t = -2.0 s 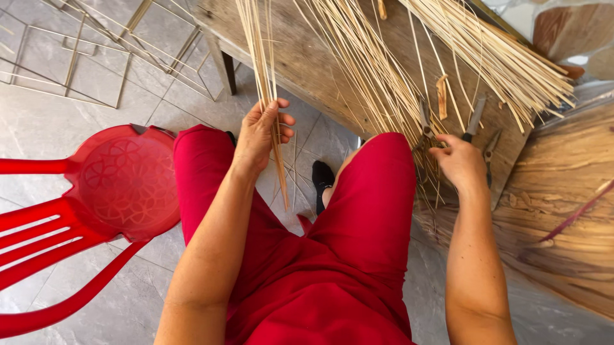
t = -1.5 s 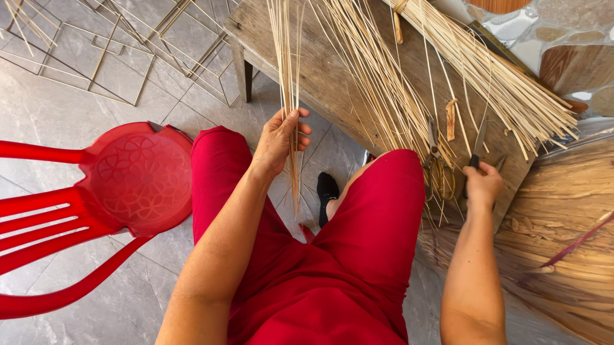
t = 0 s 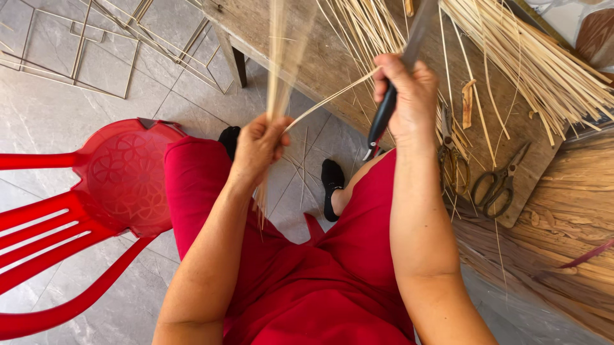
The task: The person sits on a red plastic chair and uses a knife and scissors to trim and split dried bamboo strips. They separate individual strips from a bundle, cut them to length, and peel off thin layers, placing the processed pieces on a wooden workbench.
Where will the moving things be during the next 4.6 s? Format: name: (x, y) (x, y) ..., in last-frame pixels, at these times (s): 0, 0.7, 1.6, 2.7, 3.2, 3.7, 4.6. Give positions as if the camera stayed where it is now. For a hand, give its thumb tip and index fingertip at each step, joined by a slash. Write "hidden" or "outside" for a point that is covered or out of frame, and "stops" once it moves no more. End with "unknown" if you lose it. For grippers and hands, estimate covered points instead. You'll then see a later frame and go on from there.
knife with black and red handle: (398, 81) (368, 78) (338, 98) (324, 110) (401, 100) (423, 101) (392, 97)
small bundle of thin bamboo strips: (274, 101) (297, 104) (298, 112) (284, 114) (243, 103) (219, 104) (299, 124)
left hand: (280, 118)/(289, 122) (317, 132)/(321, 129) (298, 128)/(319, 132) (292, 121)/(305, 129) (253, 115)/(264, 122) (245, 116)/(254, 120) (308, 139)/(323, 136)
right hand: (385, 58)/(380, 66) (352, 80)/(346, 85) (316, 103)/(316, 102) (307, 114)/(305, 110) (386, 87)/(382, 83) (410, 84)/(408, 82) (379, 74)/(379, 73)

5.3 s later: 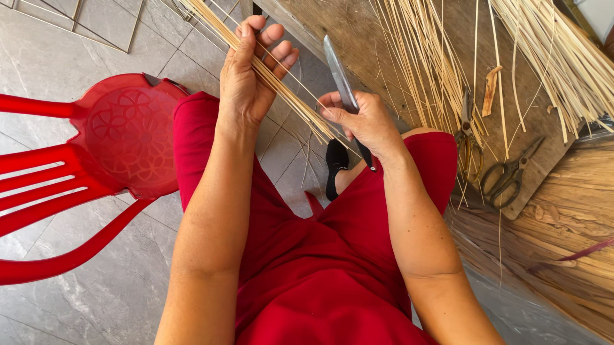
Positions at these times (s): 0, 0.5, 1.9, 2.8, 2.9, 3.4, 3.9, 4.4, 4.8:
knife with black and red handle: (349, 101) (406, 87) (365, 96) (455, 76) (454, 72) (450, 81) (427, 87) (417, 87) (498, 85)
small bundle of thin bamboo strips: (259, 67) (224, 51) (199, 49) outside outside outside (177, 128) (159, 132) (171, 140)
left hand: (240, 30)/(258, 24) (217, 30)/(235, 27) (206, 35)/(220, 30) outside outside outside/(272, 8) (192, 161)/(183, 170) (177, 153)/(156, 145) (219, 92)/(206, 74)
right hand: (324, 112)/(323, 108) (382, 91)/(380, 102) (333, 102)/(334, 99) (448, 53)/(430, 66) (448, 49)/(431, 61) (440, 58)/(430, 66) (414, 67)/(408, 75) (403, 68)/(399, 75) (488, 64)/(483, 59)

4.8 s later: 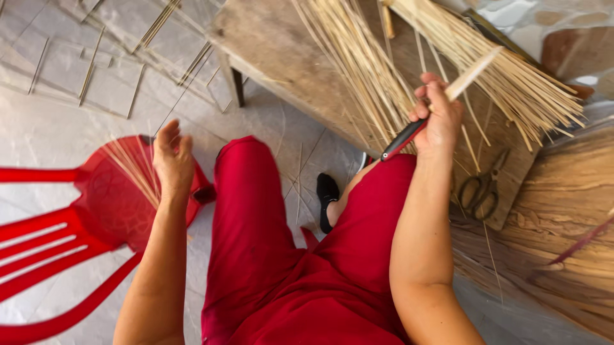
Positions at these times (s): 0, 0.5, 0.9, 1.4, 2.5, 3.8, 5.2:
knife with black and red handle: (441, 101) (379, 133) (381, 133) (374, 104) (376, 113) (438, 111) (322, 143)
single long bamboo strip: hidden hidden hidden (356, 96) (221, 97) (411, 77) (262, 71)
left hand: (190, 137)/(177, 123) (319, 103)/(322, 95) (306, 101)/(310, 94) (333, 107)/(338, 92) (206, 96)/(212, 82) (163, 96)/(166, 83) (289, 111)/(287, 88)
right hand: (428, 84)/(422, 80) (362, 93)/(364, 98) (359, 94)/(360, 96) (353, 109)/(355, 109) (370, 118)/(353, 108) (464, 87)/(448, 80) (302, 147)/(299, 149)

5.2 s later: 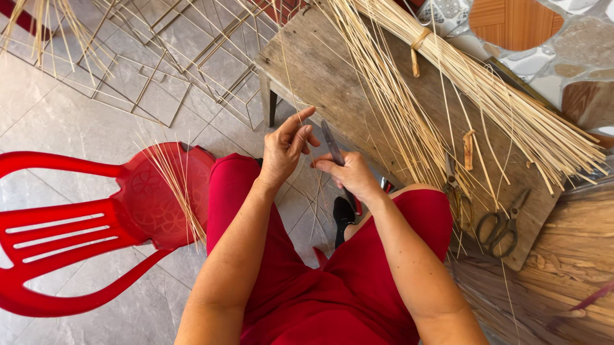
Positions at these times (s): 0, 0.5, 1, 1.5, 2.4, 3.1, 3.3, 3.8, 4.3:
knife with black and red handle: (338, 161) (343, 159) (345, 143) (365, 143) (345, 157) (353, 168) (348, 180) (397, 164) (410, 165)
single long bamboo strip: (291, 91) (326, 93) (303, 95) (287, 99) (286, 128) (307, 148) (293, 163) (273, 164) (272, 166)
left hand: (311, 128)/(311, 108) (327, 138)/(329, 133) (318, 125)/(324, 121) (301, 113)/(308, 111) (281, 130)/(282, 129) (312, 154)/(312, 142) (324, 149)/(324, 144) (306, 152)/(306, 150) (305, 155)/(304, 151)
right hand: (319, 163)/(316, 164) (327, 150)/(323, 156) (326, 146)/(333, 141) (348, 136)/(348, 145) (340, 152)/(325, 154) (349, 148)/(336, 136) (341, 155)/(329, 139) (400, 137)/(385, 114) (417, 131)/(405, 110)

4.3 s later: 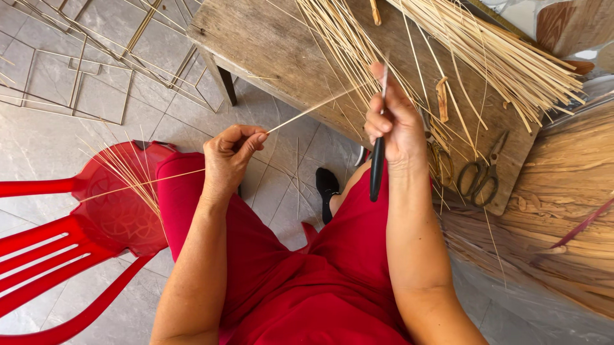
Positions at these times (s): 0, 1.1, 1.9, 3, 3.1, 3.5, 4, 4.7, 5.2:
knife with black and red handle: (380, 129) (372, 132) (359, 114) (324, 144) (323, 140) (324, 134) (327, 103) (309, 96) (283, 71)
single long bamboo strip: (230, 156) (230, 150) (269, 119) (270, 120) (253, 113) (221, 33) (252, 58) outside outside
left hand: (265, 136)/(264, 132) (259, 133)/(257, 128) (248, 131)/(245, 126) (246, 110)/(260, 105) (236, 100)/(245, 90) (293, 80)/(296, 64) (238, 44)/(228, 22) outside outside
right hand: (382, 90)/(367, 67) (376, 91)/(357, 74) (341, 100)/(341, 98) (304, 129)/(299, 118) (304, 130)/(299, 120) (307, 111)/(299, 105) (311, 85)/(308, 92) (291, 72)/(288, 82) (263, 54)/(262, 64)

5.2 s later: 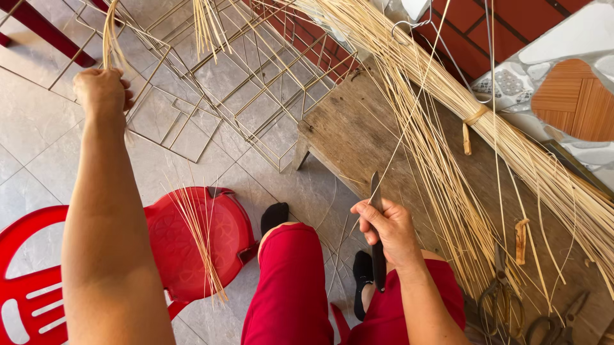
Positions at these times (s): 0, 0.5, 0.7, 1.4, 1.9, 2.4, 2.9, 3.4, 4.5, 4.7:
knife with black and red handle: (377, 228) (375, 224) (377, 223) (368, 194) (348, 174) (331, 155) (336, 169) (358, 200) (541, 138) (491, 142)
single long bamboo strip: (414, 105) (417, 96) (425, 92) (407, 58) (386, 43) (362, 36) (353, 28) (381, 45) outside (583, 36)
thick bundle of long bamboo strips: (111, 43) (112, 156) (126, 138) outside outside outside outside outside (573, 68) (553, 62)
left hand: (118, 65)/(118, 70) (112, 159)/(119, 141) (104, 126)/(104, 91) outside/(214, 4) outside outside outside outside (474, 127)/(476, 121) (471, 120)/(467, 104)
right hand: (362, 208)/(356, 212) (360, 199)/(353, 205) (363, 200)/(355, 205) (353, 170)/(347, 179) (334, 157)/(329, 167) (318, 148)/(315, 157) (321, 153)/(317, 162) (344, 176)/(337, 185) (529, 118)/(522, 105) (476, 118)/(462, 117)

